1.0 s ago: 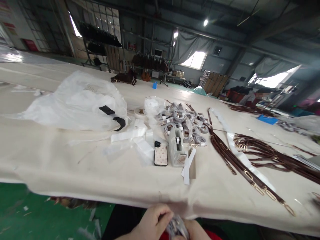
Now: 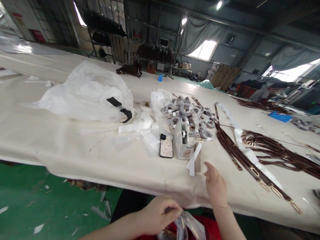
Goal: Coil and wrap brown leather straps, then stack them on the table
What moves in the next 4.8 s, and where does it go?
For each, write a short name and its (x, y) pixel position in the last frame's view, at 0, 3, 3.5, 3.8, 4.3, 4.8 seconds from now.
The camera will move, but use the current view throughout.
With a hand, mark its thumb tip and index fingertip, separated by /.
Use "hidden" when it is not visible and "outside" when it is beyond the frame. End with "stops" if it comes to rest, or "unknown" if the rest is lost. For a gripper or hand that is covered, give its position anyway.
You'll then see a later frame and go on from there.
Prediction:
plastic-sleeved coiled strap: (184, 228) outside outside outside (181, 238) (183, 238)
white paper strip: hidden (188, 221) (189, 217) (184, 211) stops
left hand: (182, 212)/(183, 218) (191, 218)/(188, 231) (189, 220)/(183, 234) (185, 218)/(179, 231) (185, 220)/(182, 210) (185, 227)/(185, 208)
right hand: (210, 172)/(206, 165) (194, 216)/(187, 205) (184, 213)/(185, 226) (183, 206)/(183, 218) (185, 216)/(181, 217) (184, 220)/(184, 223)

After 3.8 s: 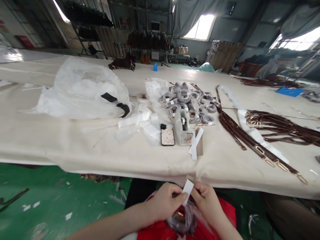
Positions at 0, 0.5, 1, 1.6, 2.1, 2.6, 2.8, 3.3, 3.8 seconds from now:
plastic-sleeved coiled strap: (182, 217) (186, 213) (188, 213) (185, 214) (178, 204) (182, 188) (178, 179) (175, 167) hidden
white paper strip: (187, 191) (189, 188) (189, 190) (184, 197) (185, 195) (185, 178) (181, 167) (169, 169) hidden
piece of clear tape: hidden hidden hidden hidden hidden hidden hidden (188, 133) (188, 142)
left hand: (189, 196)/(184, 207) (188, 198)/(185, 189) (189, 203)/(188, 188) (187, 209)/(186, 199) (185, 191)/(191, 188) (189, 171)/(191, 174) (182, 159)/(185, 164) (169, 167)/(174, 165) unknown
right hand: (186, 186)/(187, 196) (188, 194)/(185, 196) (188, 198)/(189, 200) (188, 193)/(187, 198) (196, 206)/(180, 186) (187, 199)/(189, 171) (182, 188)/(184, 163) (190, 129)/(188, 132) (189, 140)/(188, 146)

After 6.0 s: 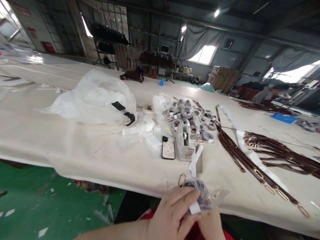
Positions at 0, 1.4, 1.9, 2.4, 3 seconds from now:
plastic-sleeved coiled strap: (196, 195) hidden (193, 94) stops

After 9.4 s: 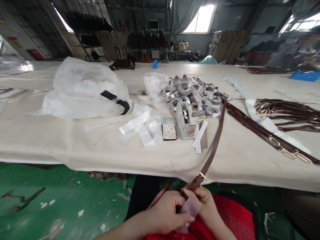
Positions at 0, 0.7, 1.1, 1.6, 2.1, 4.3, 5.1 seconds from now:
clear plastic sleeve: (190, 209) (190, 210) (182, 197) (179, 197) (191, 205) (193, 207) (189, 204)
brown leather strap with gold buckle: (202, 176) (216, 182) (272, 182) (284, 189) (301, 198) (265, 210) (269, 195)
left hand: (192, 224)/(181, 222) (195, 224)/(181, 217) (186, 210)/(180, 205) (182, 210)/(177, 203) (198, 223)/(197, 213) (198, 221)/(195, 214) (195, 197)/(191, 219)
right hand: (186, 191)/(183, 194) (202, 184)/(195, 182) (214, 191)/(207, 189) unknown

